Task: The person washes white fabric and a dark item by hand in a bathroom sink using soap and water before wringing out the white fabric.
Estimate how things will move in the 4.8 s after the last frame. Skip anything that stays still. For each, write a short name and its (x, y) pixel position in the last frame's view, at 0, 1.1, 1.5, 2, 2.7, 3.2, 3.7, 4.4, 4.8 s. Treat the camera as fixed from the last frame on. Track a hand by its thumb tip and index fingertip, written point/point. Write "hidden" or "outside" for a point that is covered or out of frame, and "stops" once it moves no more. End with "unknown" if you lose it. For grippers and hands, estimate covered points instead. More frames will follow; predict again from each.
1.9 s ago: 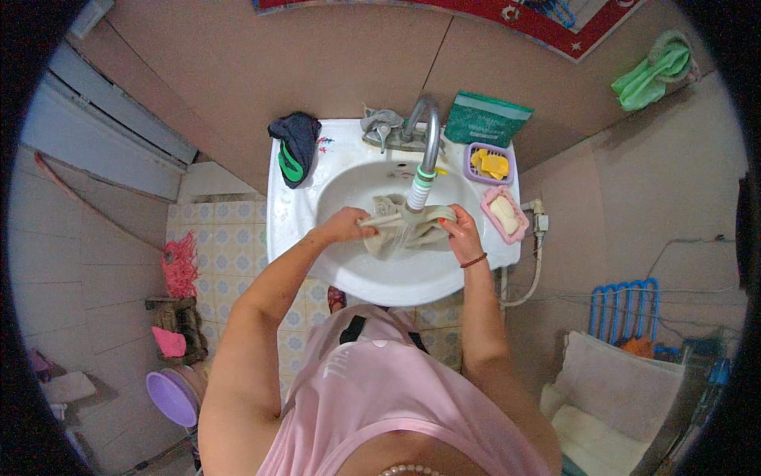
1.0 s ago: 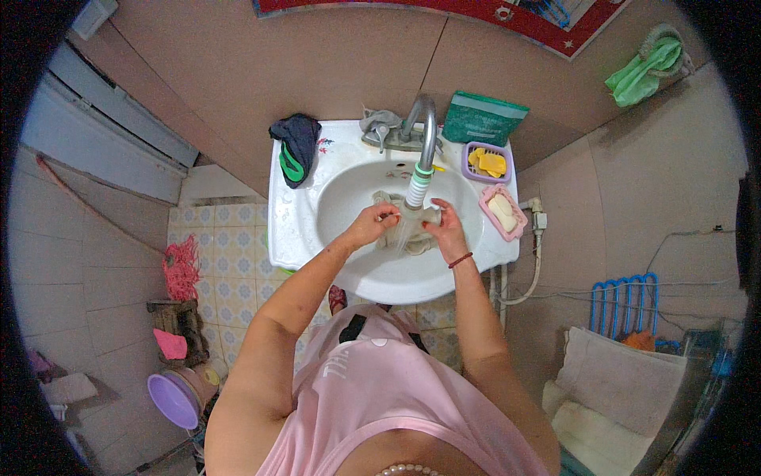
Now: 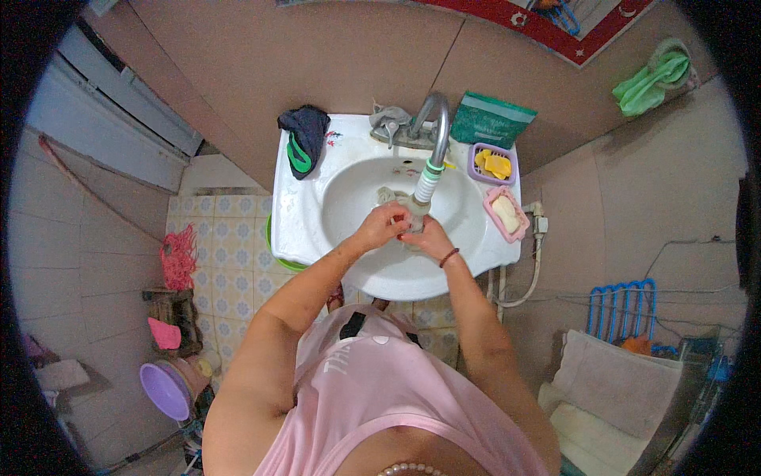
white fabric: (404, 209) (456, 203) (406, 240) (419, 223) (421, 214) (390, 231) (411, 216) (405, 224) (394, 226)
left hand: (406, 228)/(404, 220) (367, 212)/(371, 195) (407, 222)/(416, 202) (390, 212)/(395, 195) (384, 220)/(395, 239) (375, 201)/(389, 201) (409, 202)/(410, 195) (377, 215)/(389, 224) (405, 234)/(414, 241)
right hand: (405, 236)/(408, 214) (543, 193)/(537, 187) (411, 230)/(413, 216) (445, 218)/(443, 208) (407, 223)/(417, 211) (402, 243)/(408, 239) (434, 193)/(432, 187) (420, 186)/(428, 185) (381, 259)/(381, 254)

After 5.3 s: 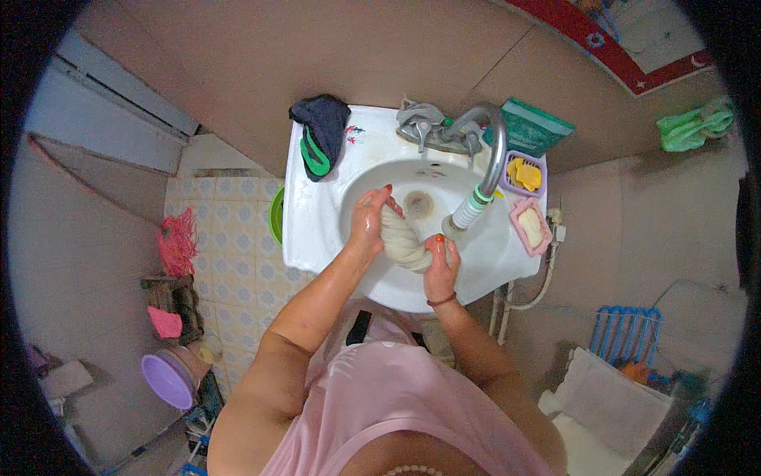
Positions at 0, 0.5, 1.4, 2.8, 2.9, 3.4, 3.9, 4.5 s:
white fabric: (402, 242) (396, 239) (379, 271) (395, 224) (401, 217) (414, 215) (360, 166) (388, 304)
left hand: (387, 189)/(389, 203) (445, 270)/(437, 268) (393, 260)/(387, 227) (371, 227)/(374, 208) (378, 212)/(386, 194) (405, 213)/(413, 198) (367, 159)/(383, 167) (359, 271)/(419, 332)
right hand: (433, 241)/(429, 246) (386, 214)/(388, 229) (360, 205)/(373, 205) (399, 243)/(416, 232) (387, 245)/(394, 240) (395, 230)/(395, 234) (436, 204)/(407, 189) (408, 242)/(422, 242)

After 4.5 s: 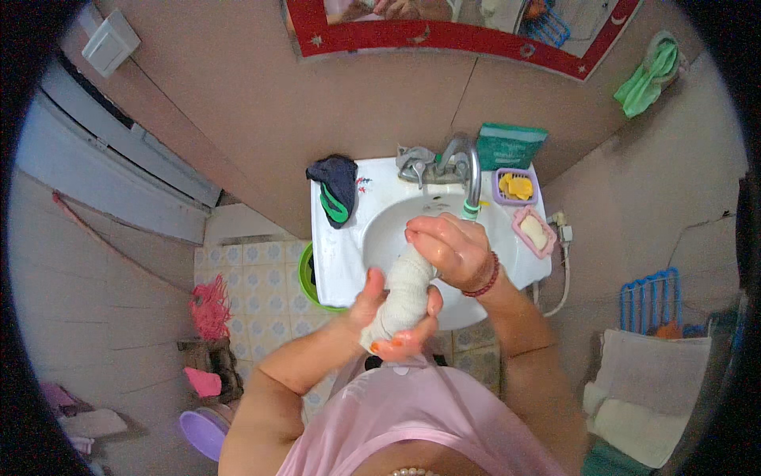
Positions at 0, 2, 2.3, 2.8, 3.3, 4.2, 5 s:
white fabric: (404, 295) (395, 234) (386, 244) (379, 233) (381, 246) (334, 259) (151, 305)
left hand: (377, 270)/(430, 309) (390, 255)/(380, 218) (366, 235)/(398, 227) (362, 233)/(383, 224) (352, 237)/(394, 237) (187, 289)/(187, 256) (74, 314)/(79, 296)
right hand: (414, 250)/(421, 244) (399, 261)/(417, 225) (400, 263)/(410, 241) (417, 240)/(417, 236) (419, 260)/(412, 238) (607, 173)/(590, 126) (124, 153)/(136, 145)

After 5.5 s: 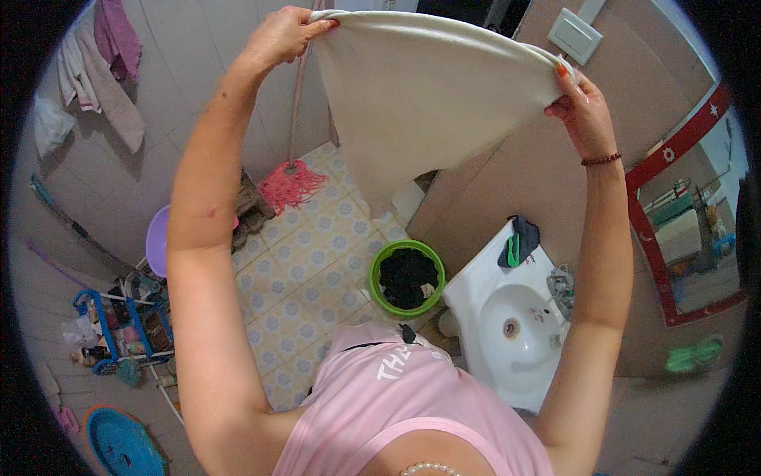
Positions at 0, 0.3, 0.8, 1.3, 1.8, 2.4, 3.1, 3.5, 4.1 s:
white fabric: (422, 95) (387, 107) (280, 118) (214, 153) (262, 224) (322, 233) (383, 210) (365, 263) (391, 300)
left hand: (333, 28)/(316, 40) (285, 5)/outside (251, 64)/(275, 51) (242, 102)/(255, 89) (233, 151)/(238, 138) (336, 247)/(339, 244) (375, 283)/(374, 281) (371, 187)/(402, 180) (481, 261)/(488, 273)
right hand: (563, 73)/(547, 72) outside (346, 213)/(352, 177) (366, 224)/(344, 229) (421, 218)/(407, 209) (404, 202)/(401, 198) (354, 208)/(343, 200) (472, 228)/(488, 218) (503, 275)/(518, 255)

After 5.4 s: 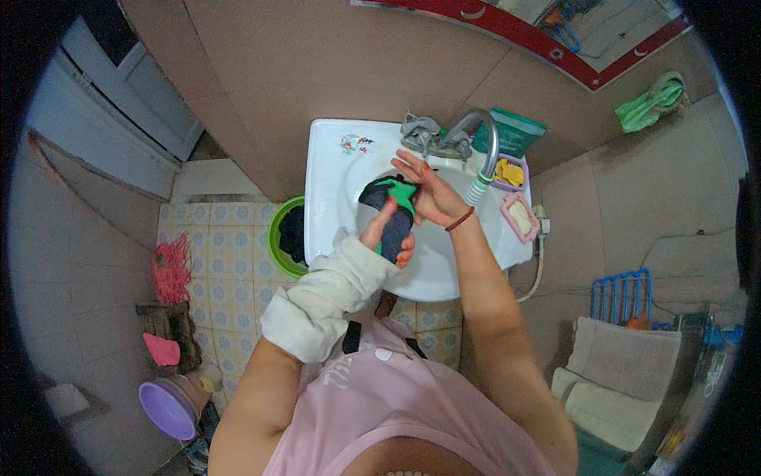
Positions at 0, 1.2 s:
left hand: (392, 197)/(418, 224) (406, 237)/(403, 239)
right hand: (419, 166)/(392, 165) (386, 198)/(391, 195)

